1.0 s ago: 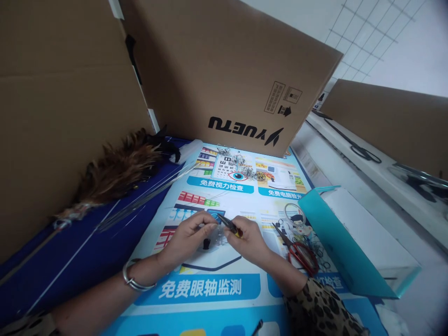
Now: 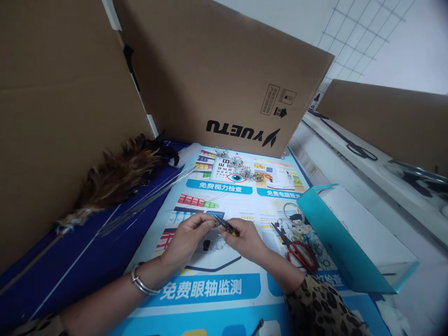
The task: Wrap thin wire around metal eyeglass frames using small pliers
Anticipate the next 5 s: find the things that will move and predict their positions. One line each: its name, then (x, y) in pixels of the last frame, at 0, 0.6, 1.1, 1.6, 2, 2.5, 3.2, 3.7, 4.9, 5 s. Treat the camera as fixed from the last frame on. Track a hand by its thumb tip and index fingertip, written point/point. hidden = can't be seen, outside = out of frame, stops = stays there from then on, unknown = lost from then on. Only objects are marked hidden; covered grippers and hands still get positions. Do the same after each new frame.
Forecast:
thin metal wire frame: (216, 230) (218, 230) (220, 231) (219, 235) (218, 242) (220, 242) (219, 242) (219, 243) (213, 231) (212, 231)
left hand: (214, 221)/(215, 223) (216, 222)/(215, 222) (221, 229)/(221, 224) (219, 230)/(220, 229) (222, 234)/(223, 231) (224, 234)/(227, 235) (223, 233)/(223, 237) (223, 234)/(223, 239) (213, 221)/(216, 224) (213, 221)/(216, 225)
right hand: (225, 233)/(225, 237) (227, 233)/(225, 235) (227, 230)/(226, 232) (228, 231)/(230, 234) (223, 232)/(226, 234) (226, 230)/(228, 230) (225, 228)/(226, 228) (226, 228)/(227, 229) (231, 228)/(231, 225) (231, 228)/(232, 226)

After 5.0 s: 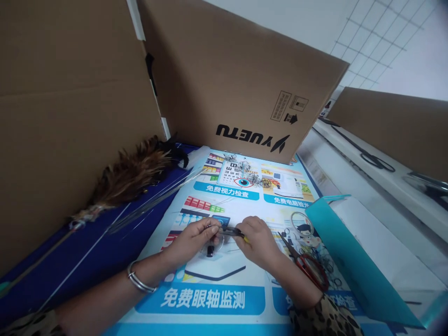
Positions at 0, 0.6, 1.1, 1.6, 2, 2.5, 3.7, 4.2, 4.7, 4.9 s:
small yellow-handled pliers: (238, 232) (237, 234) (236, 235) (236, 236) (236, 236) (238, 237) (234, 245) (231, 251) (233, 244) (236, 239)
thin metal wire frame: (218, 238) (218, 239) (219, 241) (218, 242) (218, 242) (218, 239) (212, 249) (210, 255) (212, 249) (214, 244)
left hand: (219, 227)/(221, 231) (221, 230)/(223, 238) (221, 231)/(222, 240) (221, 232)/(222, 240) (222, 233)/(221, 241) (221, 231)/(220, 238) (217, 244)/(217, 249) (216, 252)/(212, 258) (219, 243)/(218, 249) (220, 236)/(221, 241)
right hand: (237, 236)/(238, 233) (240, 236)/(242, 233) (241, 235)/(243, 233) (240, 237)/(243, 235) (239, 239)/(243, 236) (234, 240)/(241, 239) (236, 246)/(238, 244) (235, 249)/(238, 247) (235, 246)/(239, 245) (235, 243)/(240, 241)

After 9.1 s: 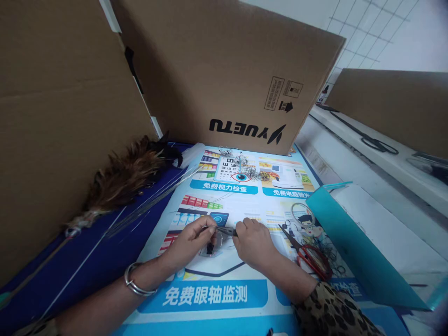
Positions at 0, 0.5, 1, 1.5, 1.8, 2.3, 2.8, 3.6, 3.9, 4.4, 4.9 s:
small yellow-handled pliers: (233, 231) (233, 231) (233, 231) (233, 232) (233, 233) (232, 236) (233, 237) (232, 240) stops
thin metal wire frame: (214, 236) (214, 236) (214, 236) (214, 236) (214, 237) (211, 241) (212, 242) (210, 243) (210, 243) (210, 243) (201, 223)
left hand: (216, 227)/(216, 234) (216, 227)/(216, 234) (216, 228)/(216, 234) (217, 229)/(218, 234) (217, 229)/(218, 235) (216, 234)/(216, 240) (216, 237)/(216, 242) (216, 237)/(214, 243) (216, 237)/(214, 244) (215, 236)/(215, 242) (206, 212)/(209, 216)
right hand: (235, 237)/(239, 232) (236, 236)/(239, 232) (235, 236)/(239, 233) (234, 237)/(238, 234) (236, 237)/(239, 233) (236, 239)/(239, 236) (235, 240)/(238, 237) (236, 241)/(237, 239) (236, 241)/(237, 239) (236, 240)/(238, 239) (228, 248)/(232, 239)

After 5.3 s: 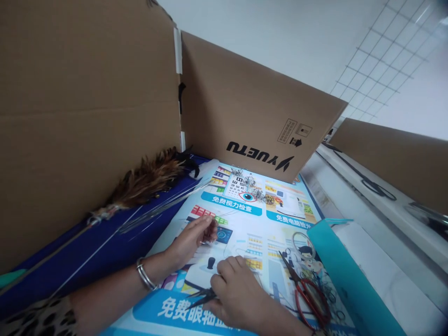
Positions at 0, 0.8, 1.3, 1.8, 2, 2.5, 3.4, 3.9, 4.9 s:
thin metal wire frame: (209, 233) (224, 251) (228, 248) (230, 248) (230, 248) (234, 247) (269, 232) (266, 235) (267, 237)
left hand: (212, 218)/(218, 225) (222, 234)/(228, 246) (222, 235)/(222, 233) (226, 241)/(222, 242) (226, 242)/(222, 245) (229, 246)/(225, 248) (269, 218)/(268, 220) (267, 222)/(264, 225) (265, 226)/(269, 230)
right hand: (205, 313)/(217, 287) (230, 254)/(229, 259) (239, 248)/(237, 252) (240, 249)/(239, 245) (239, 251)/(239, 243) (246, 248)/(243, 247) (278, 229)/(272, 237) stops

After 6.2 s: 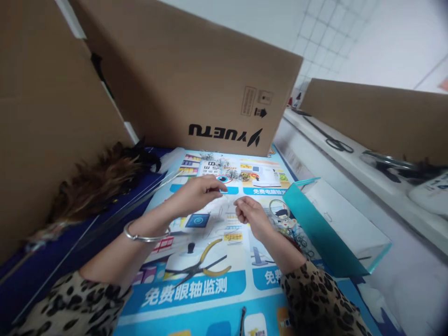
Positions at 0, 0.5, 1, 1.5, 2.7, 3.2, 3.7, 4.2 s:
small yellow-handled pliers: (200, 267) (199, 268) (196, 276) (190, 282) (236, 236) (245, 229) (249, 236) (248, 240)
thin metal wire frame: (227, 203) (181, 175) (182, 178) (198, 191) (202, 210) (205, 214) (209, 217) (210, 219)
left hand: (222, 195)/(228, 195) (172, 161)/(181, 157) (177, 163)/(187, 161) (193, 176)/(201, 174) (191, 176)/(200, 174) (194, 178)/(202, 175) (197, 181)/(203, 178) (199, 182)/(205, 179)
right hand: (238, 203)/(235, 206) (202, 282)/(200, 261) (202, 283)/(202, 270) (199, 279)/(199, 277) (244, 237)/(238, 240) (255, 231)/(249, 234) (258, 235)/(256, 239) (255, 239)/(255, 243)

